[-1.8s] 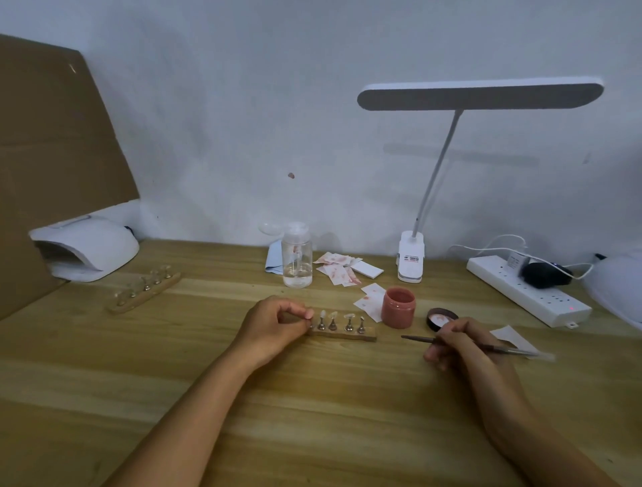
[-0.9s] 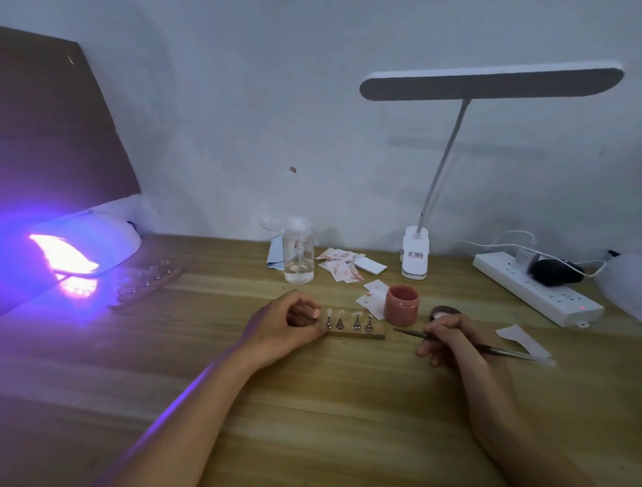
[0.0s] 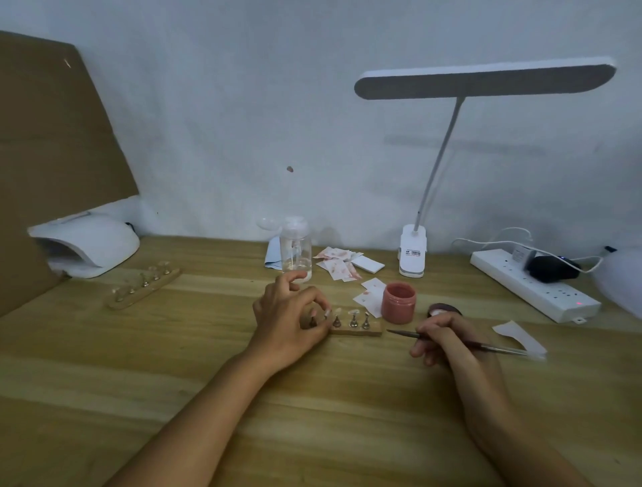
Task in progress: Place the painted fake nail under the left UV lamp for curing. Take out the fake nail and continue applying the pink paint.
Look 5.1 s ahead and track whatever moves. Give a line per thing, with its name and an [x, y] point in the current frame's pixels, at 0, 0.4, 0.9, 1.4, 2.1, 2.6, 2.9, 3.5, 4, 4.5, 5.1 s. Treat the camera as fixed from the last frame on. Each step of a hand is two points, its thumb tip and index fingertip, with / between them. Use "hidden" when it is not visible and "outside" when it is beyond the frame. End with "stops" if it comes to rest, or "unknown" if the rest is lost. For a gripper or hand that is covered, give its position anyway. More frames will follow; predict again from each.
thin nail brush: [465, 343] [468, 338] [462, 295] [437, 283] [467, 343] [460, 346] [461, 345] [463, 345] [465, 308] [440, 282] [464, 343]
fake nail on metal peg: [327, 316] [326, 316] [384, 349] [383, 346] stops
left hand: [332, 321]/[327, 312] [326, 314]/[324, 310] [390, 356]/[389, 340] [388, 352]/[386, 344] [385, 350]/[386, 346] stops
right hand: [428, 325]/[420, 335] [433, 317]/[430, 319] [437, 289]/[441, 291] [417, 280]/[417, 286] [431, 328]/[432, 337] [422, 334]/[427, 342] [423, 334]/[428, 342] [425, 334]/[431, 338] [439, 300]/[432, 296] [422, 280]/[416, 289] [428, 334]/[434, 344]

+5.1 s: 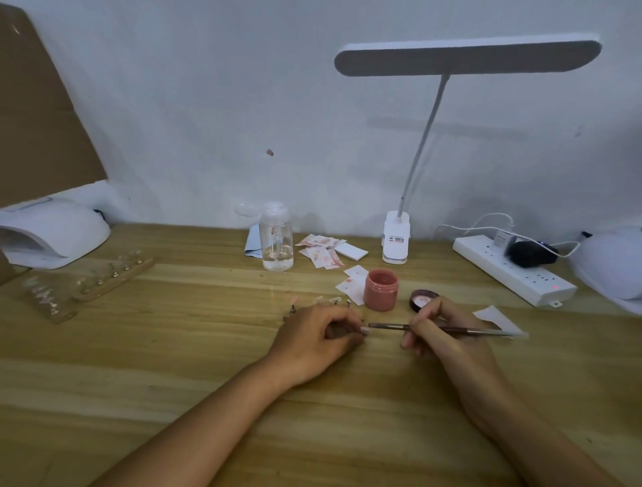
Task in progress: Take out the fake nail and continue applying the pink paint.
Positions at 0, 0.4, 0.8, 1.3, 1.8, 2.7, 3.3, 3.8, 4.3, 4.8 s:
right hand: [409, 321]/[415, 331] [407, 321]/[414, 331] [411, 321]/[419, 331] [401, 327]/[409, 335] [410, 326]/[416, 333] [406, 322]/[413, 332] [393, 334]/[399, 337] [401, 329]/[407, 334] [408, 318]/[413, 327] [407, 305]/[394, 313]

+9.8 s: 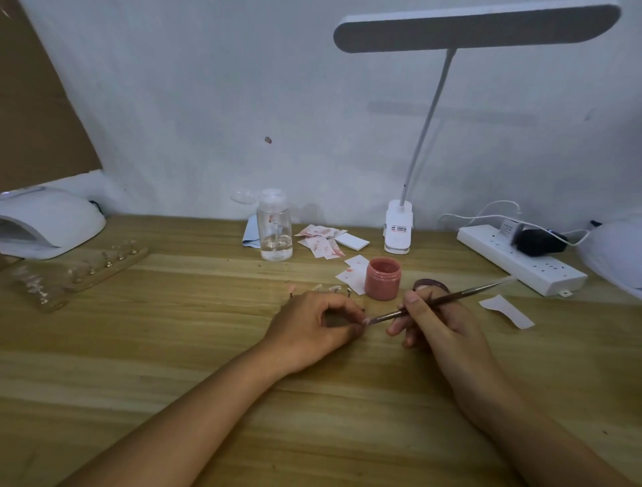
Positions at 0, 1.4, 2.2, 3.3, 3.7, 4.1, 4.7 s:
right hand: [408, 291]/[397, 305] [418, 287]/[409, 298] [417, 287]/[406, 297] [408, 291]/[397, 302] [409, 290]/[399, 300] [407, 291]/[396, 300] [416, 287]/[407, 299]

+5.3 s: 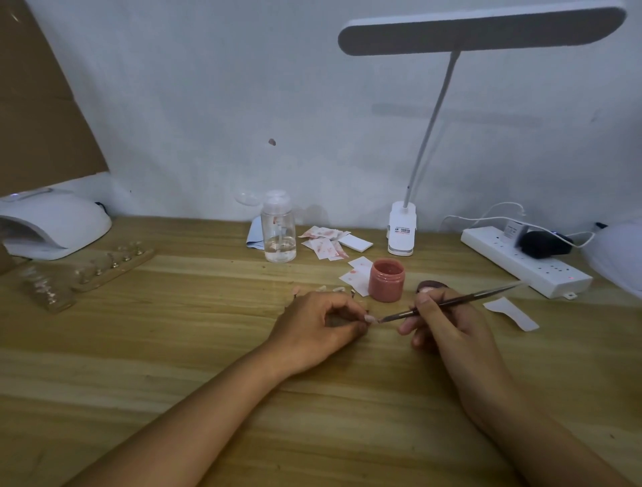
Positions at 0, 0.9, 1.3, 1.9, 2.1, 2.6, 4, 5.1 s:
thin nail brush: [452, 301] [463, 302] [460, 302] [458, 302] [458, 302] [458, 302] [476, 252] [480, 305]
fake nail on metal peg: [369, 318] [294, 270] [311, 288] [311, 292] [311, 292] [310, 292] hidden [309, 295]
fake nail on metal peg: hidden [321, 297] [321, 297] [321, 297] [321, 297] [321, 297] [377, 324] [381, 330]
left hand: [366, 326]/[371, 324] [296, 274]/[298, 274] [315, 289]/[315, 290] [319, 298]/[320, 294] [317, 297]/[317, 295] [313, 297]/[311, 298] [376, 326]/[372, 321] [381, 339]/[382, 333]
right hand: [417, 293]/[408, 303] [435, 287]/[419, 305] [432, 288]/[417, 306] [432, 288]/[415, 305] [430, 287]/[414, 306] [431, 288]/[414, 305] [443, 245]/[437, 258] [438, 302]/[434, 305]

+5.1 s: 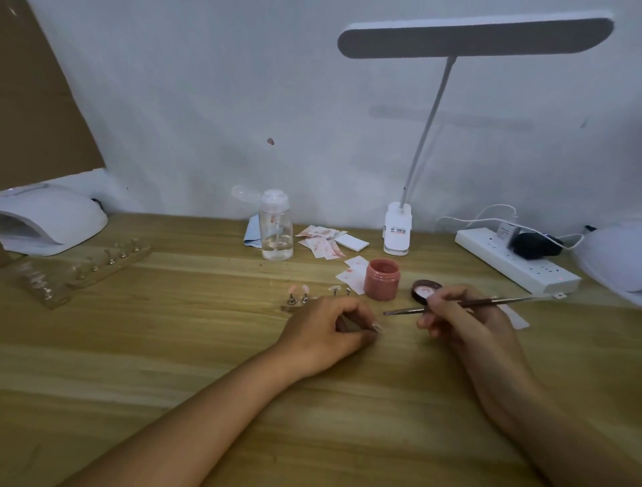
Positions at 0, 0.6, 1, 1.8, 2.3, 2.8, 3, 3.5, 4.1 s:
thin nail brush: [471, 303] [465, 307] [476, 284] [438, 269] [462, 330] [455, 339] [458, 338] [463, 333] [456, 338]
right hand: [432, 300]/[428, 303] [417, 308]/[419, 315] [440, 276]/[432, 278] [409, 270]/[411, 269] [414, 320]/[415, 322] [407, 331]/[407, 325] [408, 330]/[407, 325] [414, 319]/[414, 318] [407, 328]/[410, 329]

